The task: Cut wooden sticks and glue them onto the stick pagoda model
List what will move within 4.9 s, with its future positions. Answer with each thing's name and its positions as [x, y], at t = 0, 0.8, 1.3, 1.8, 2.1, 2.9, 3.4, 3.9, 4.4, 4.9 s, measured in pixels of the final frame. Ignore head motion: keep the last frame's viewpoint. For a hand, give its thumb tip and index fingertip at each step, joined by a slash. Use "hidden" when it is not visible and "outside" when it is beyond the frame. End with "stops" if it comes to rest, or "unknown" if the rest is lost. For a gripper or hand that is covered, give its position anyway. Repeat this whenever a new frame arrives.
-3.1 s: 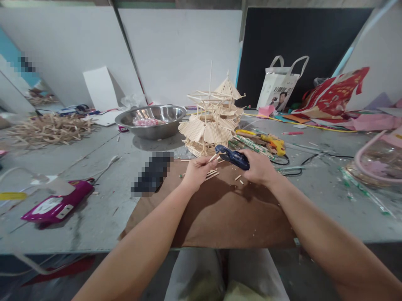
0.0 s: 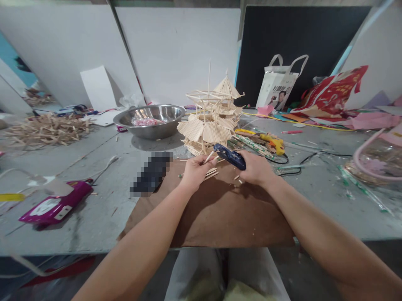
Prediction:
blue pipe cutter: [231, 156] [231, 157] [232, 156] [231, 156] [231, 156] [231, 155] [236, 156] [232, 168] [228, 169] [233, 170]
wooden stick: [209, 158] [209, 157] [208, 158] [208, 158] [209, 158] [208, 156] [205, 154] [206, 158] [208, 162] [195, 111]
left hand: [217, 162]/[216, 161] [218, 162]/[217, 162] [217, 162]/[216, 161] [217, 162]/[216, 161] [217, 162]/[216, 161] [217, 160]/[216, 163] [213, 157]/[214, 161] [212, 161]/[214, 167] [210, 161]/[217, 161] [194, 118]/[195, 124]
right hand: [239, 169]/[235, 155] [239, 169]/[235, 154] [240, 170]/[234, 154] [240, 170]/[235, 154] [239, 170]/[235, 154] [239, 168]/[238, 160] [243, 168]/[237, 155] [233, 177]/[237, 164] [233, 160]/[229, 158] [236, 157]/[232, 158]

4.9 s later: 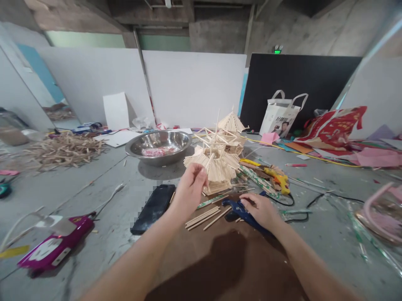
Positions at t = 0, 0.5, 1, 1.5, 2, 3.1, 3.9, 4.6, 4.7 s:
blue pipe cutter: [241, 212] [241, 212] [241, 212] [241, 212] [241, 212] [260, 182] [257, 196] [237, 201] [236, 202]
wooden stick: [208, 164] [228, 142] [209, 135] [209, 136] [212, 133] [206, 193] [233, 209] [226, 212] [226, 212]
short wooden stick: hidden hidden hidden hidden [223, 152] [245, 229] [245, 229] hidden hidden
left hand: [207, 172]/[207, 176] [225, 150]/[224, 148] [201, 143]/[204, 143] [205, 145]/[206, 142] [214, 144]/[217, 151] [206, 201]/[209, 207] [232, 215]/[233, 222] stops
right hand: [243, 201]/[239, 200] [235, 137]/[231, 142] [219, 120]/[219, 125] [215, 124]/[216, 128] [230, 159]/[229, 161] [264, 201]/[262, 197] [248, 216]/[243, 213] [244, 219]/[243, 200] [244, 220]/[242, 201]

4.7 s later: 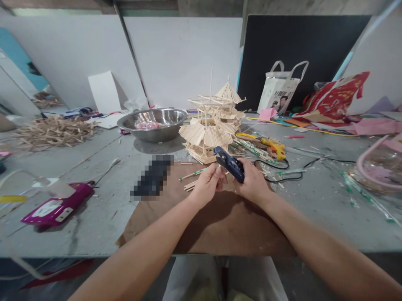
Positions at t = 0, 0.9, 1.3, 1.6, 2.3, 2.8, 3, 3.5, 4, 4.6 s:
blue pipe cutter: [230, 164] [230, 164] [229, 163] [230, 162] [230, 161] [229, 162] [229, 162] [229, 162] [230, 160] [237, 156]
right hand: [237, 178]/[235, 161] [238, 178]/[235, 162] [238, 177]/[236, 164] [238, 177]/[238, 168] [238, 176]/[237, 159] [238, 176]/[236, 160] [238, 176]/[236, 160] [238, 178]/[236, 165] [237, 176]/[237, 166] [241, 172]/[243, 156]

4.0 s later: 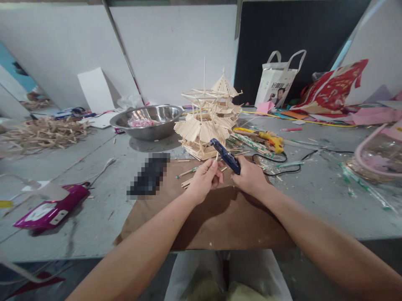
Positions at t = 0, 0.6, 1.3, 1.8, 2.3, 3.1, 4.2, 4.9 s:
blue pipe cutter: [226, 156] [233, 151] [227, 156] [226, 156] [226, 158] [236, 150] [224, 159] [223, 160]
wooden stick: [216, 159] [216, 157] [215, 162] [215, 160] [215, 160] [217, 158] [214, 168] [215, 174]
right hand: [234, 171]/[234, 162] [238, 167]/[239, 151] [240, 171]/[237, 154] [240, 171]/[238, 157] [238, 171]/[238, 164] [241, 164]/[243, 154] [232, 174]/[232, 160] [232, 173]/[232, 160]

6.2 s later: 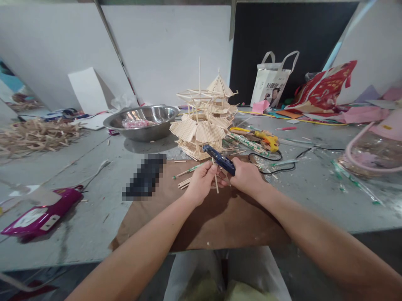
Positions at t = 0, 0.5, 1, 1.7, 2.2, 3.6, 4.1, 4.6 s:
blue pipe cutter: [220, 160] [222, 160] [222, 159] [253, 145] [255, 143] [254, 146] [249, 147] [226, 158]
wooden stick: [216, 176] [215, 177] [214, 178] [212, 170] [216, 181] [212, 186] stops
wooden stick: hidden hidden hidden hidden hidden [213, 169] [210, 156] [214, 165]
left hand: [219, 165]/[219, 172] [219, 166]/[219, 172] [220, 167]/[219, 174] [216, 167]/[217, 172] [215, 182]/[215, 183] [206, 176]/[209, 176] [205, 164]/[206, 167] [217, 169]/[220, 169]
right hand: [227, 172]/[232, 167] [234, 173]/[234, 168] [232, 171]/[232, 162] [251, 152]/[240, 152] [257, 150]/[246, 147] [247, 154]/[242, 153] [239, 161]/[241, 146] [231, 171]/[229, 151]

